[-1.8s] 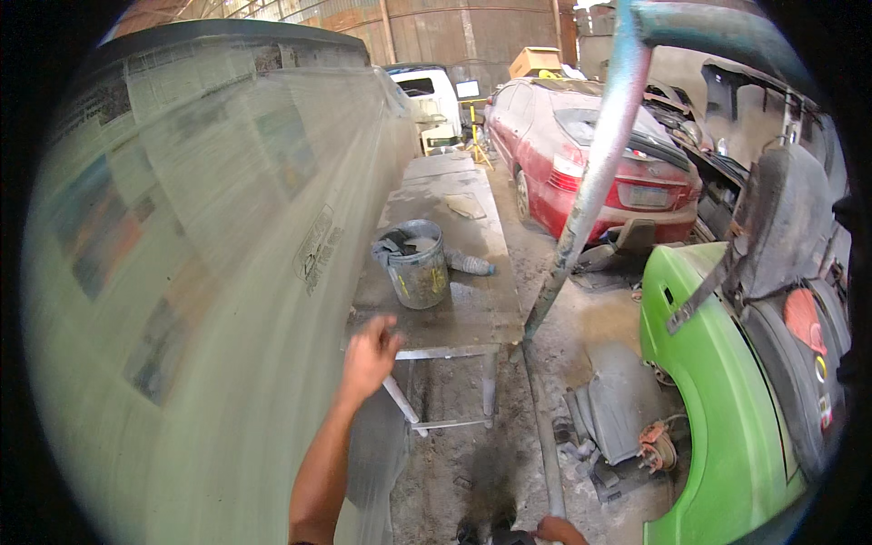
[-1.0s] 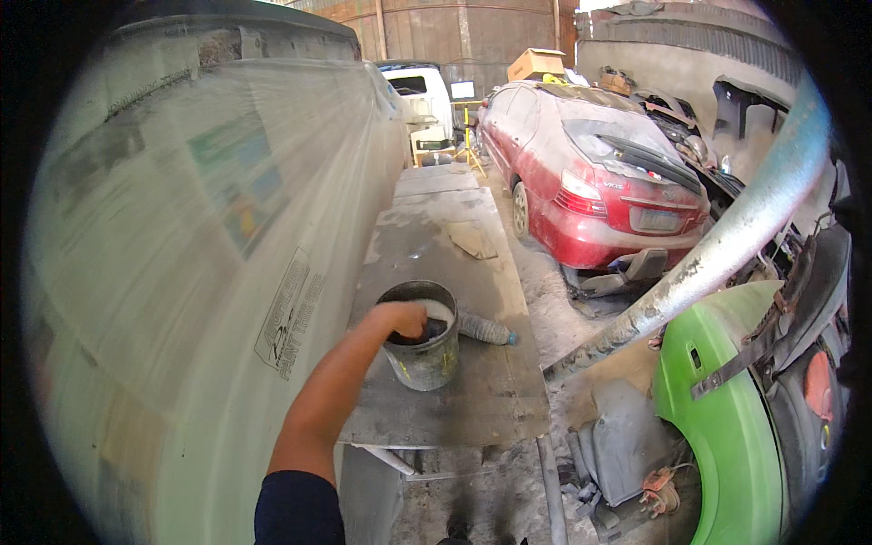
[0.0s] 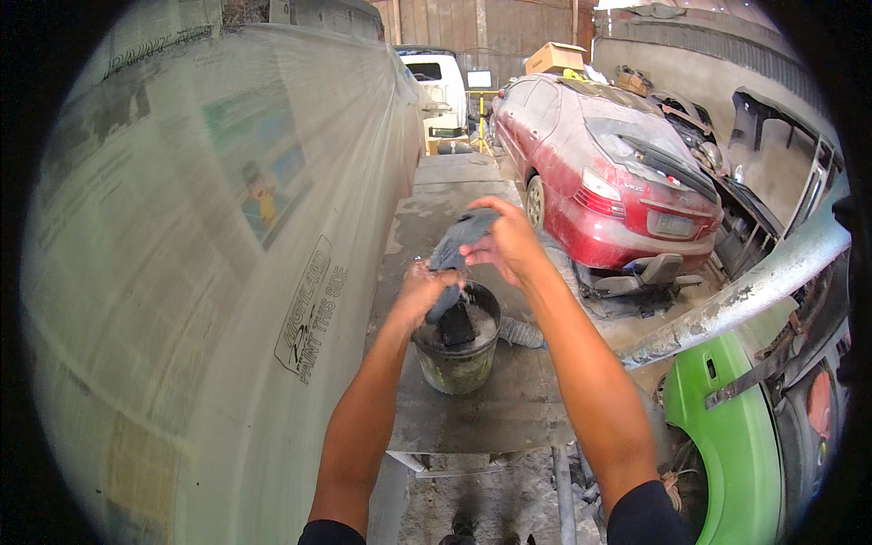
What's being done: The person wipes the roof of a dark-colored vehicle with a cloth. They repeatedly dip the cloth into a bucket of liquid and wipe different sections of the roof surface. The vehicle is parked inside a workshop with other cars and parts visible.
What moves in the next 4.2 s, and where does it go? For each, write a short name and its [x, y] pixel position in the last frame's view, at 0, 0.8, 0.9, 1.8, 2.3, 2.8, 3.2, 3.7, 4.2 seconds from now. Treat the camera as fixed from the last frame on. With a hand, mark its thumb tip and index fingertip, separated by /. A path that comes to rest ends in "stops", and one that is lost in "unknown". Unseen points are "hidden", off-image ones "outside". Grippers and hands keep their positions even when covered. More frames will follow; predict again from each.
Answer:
gray cloth: [456, 248] [459, 316] [459, 316] [511, 293] [541, 280] [724, 455] [761, 367] [776, 187] [771, 203]
left hand: [456, 282]/[452, 261] [437, 303]/[464, 264] [440, 304]/[464, 264] [438, 308]/[444, 302] [465, 280]/[472, 250] [449, 310]/[444, 294] [407, 324]/[390, 311] [412, 317]/[406, 309] [363, 503]/[340, 492]
right hand: [484, 233]/[468, 214] [439, 310]/[429, 291] [438, 311]/[429, 292] [440, 304]/[444, 301] [558, 318]/[562, 284] [711, 462]/[710, 462] [811, 226]/[797, 222] [778, 183]/[768, 199] [766, 213]/[766, 239]

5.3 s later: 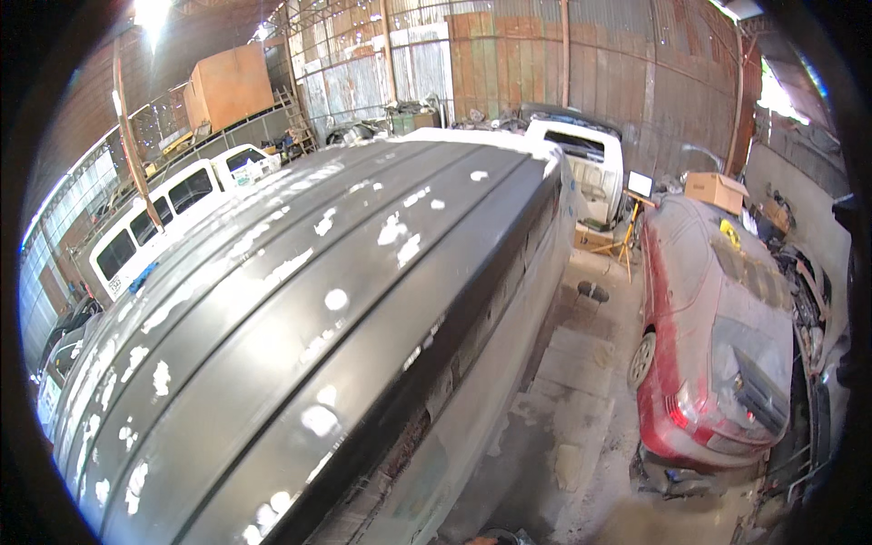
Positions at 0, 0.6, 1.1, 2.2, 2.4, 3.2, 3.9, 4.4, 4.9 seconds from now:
gray cloth: hidden hidden hidden [598, 429] [583, 430] [545, 446] [290, 455] [231, 516] hidden
left hand: outside outside/[607, 526] [629, 398]/[624, 401] [609, 426]/[607, 431] [577, 426]/[574, 416] [551, 439]/[549, 430] [246, 470]/[227, 445] [262, 502]/[229, 475] unknown
right hand: outside [579, 517]/[580, 515] [550, 452]/[549, 448] [599, 428]/[596, 427] [599, 427]/[597, 426] [555, 468]/[539, 453] [301, 368]/[269, 359] [197, 450]/[175, 426] outside

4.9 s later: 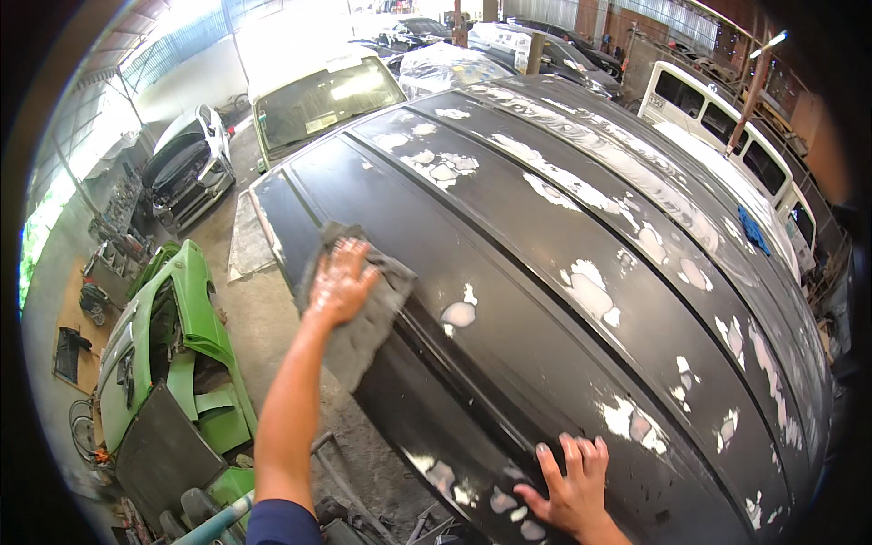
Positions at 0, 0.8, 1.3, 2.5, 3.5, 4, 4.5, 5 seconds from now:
gray cloth: [354, 297] [391, 252] [424, 344] [348, 207] [398, 215] [357, 206] [532, 297] [432, 143]
left hand: [373, 271]/[362, 244] [411, 274]/[409, 242] [453, 368]/[438, 315] [363, 206]/[362, 191] [424, 232]/[416, 197] [368, 192]/[369, 172] [547, 343]/[576, 315] [456, 143]/[439, 132]
right hand: [517, 487]/[542, 448] [526, 493]/[551, 462] [530, 495]/[556, 463] [554, 483]/[556, 471] [547, 498]/[547, 481] [541, 499]/[549, 486] [532, 496]/[540, 481] [527, 498]/[529, 486]

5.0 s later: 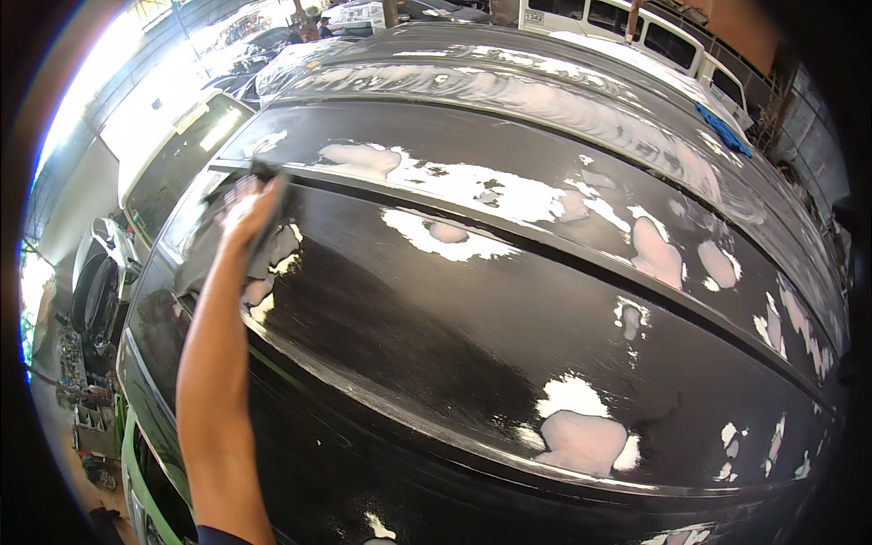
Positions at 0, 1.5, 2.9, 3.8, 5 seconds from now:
gray cloth: [256, 202] [613, 198] [628, 188] [596, 196] [405, 139]
left hand: [285, 185]/[263, 177] [674, 219]/[640, 177] [652, 207]/[640, 184] [627, 216]/[617, 194] [445, 137]/[422, 125]

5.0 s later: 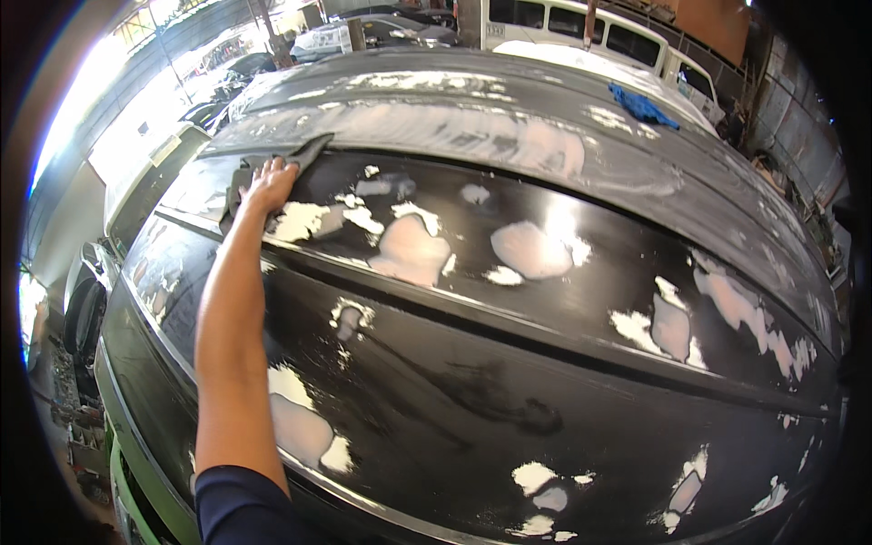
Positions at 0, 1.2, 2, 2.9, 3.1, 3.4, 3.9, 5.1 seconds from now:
gray cloth: [270, 180] [762, 337] [567, 338] outside hidden [782, 507] [768, 516] outside
left hand: [298, 173]/[289, 164] [770, 369]/[768, 348] [624, 347]/[627, 319] outside outside outside outside outside
right hand: outside outside outside outside/[768, 526] [780, 515]/[794, 498] [775, 504]/[790, 486] [759, 515]/[778, 492] outside

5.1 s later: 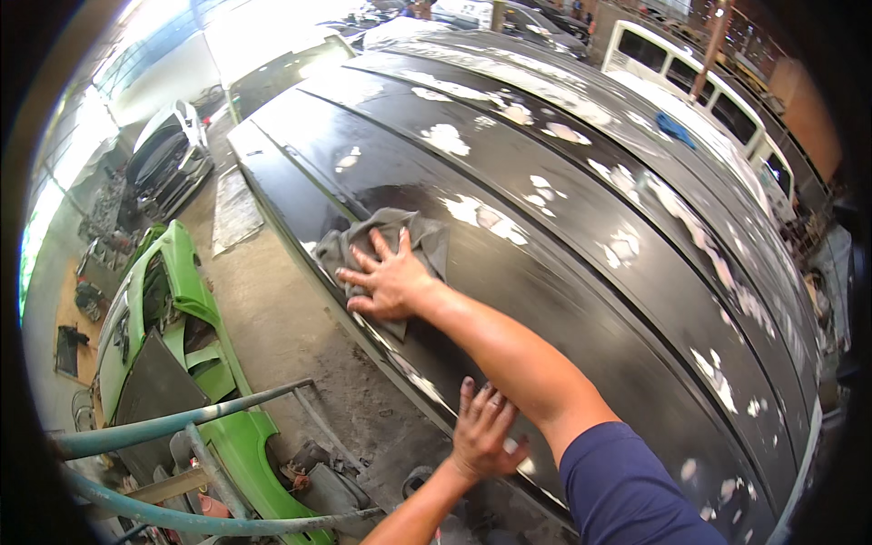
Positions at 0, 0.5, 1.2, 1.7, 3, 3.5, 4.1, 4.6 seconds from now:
gray cloth: [386, 259] [630, 489] outside [662, 452] [788, 421] [760, 364] [776, 454] [759, 398]
left hand: [528, 435]/[521, 395] [581, 509]/[587, 499] outside [642, 522]/[649, 509] [685, 495]/[694, 464] [683, 493]/[696, 461] [680, 486]/[695, 460] [715, 516]/[733, 488]
right hand: [351, 308]/[343, 271] [577, 535]/[612, 488] [726, 537]/[737, 535] [628, 471]/[638, 437] [791, 413]/[794, 408] [755, 363]/[758, 346] [771, 449]/[776, 440] [756, 391]/[761, 369]

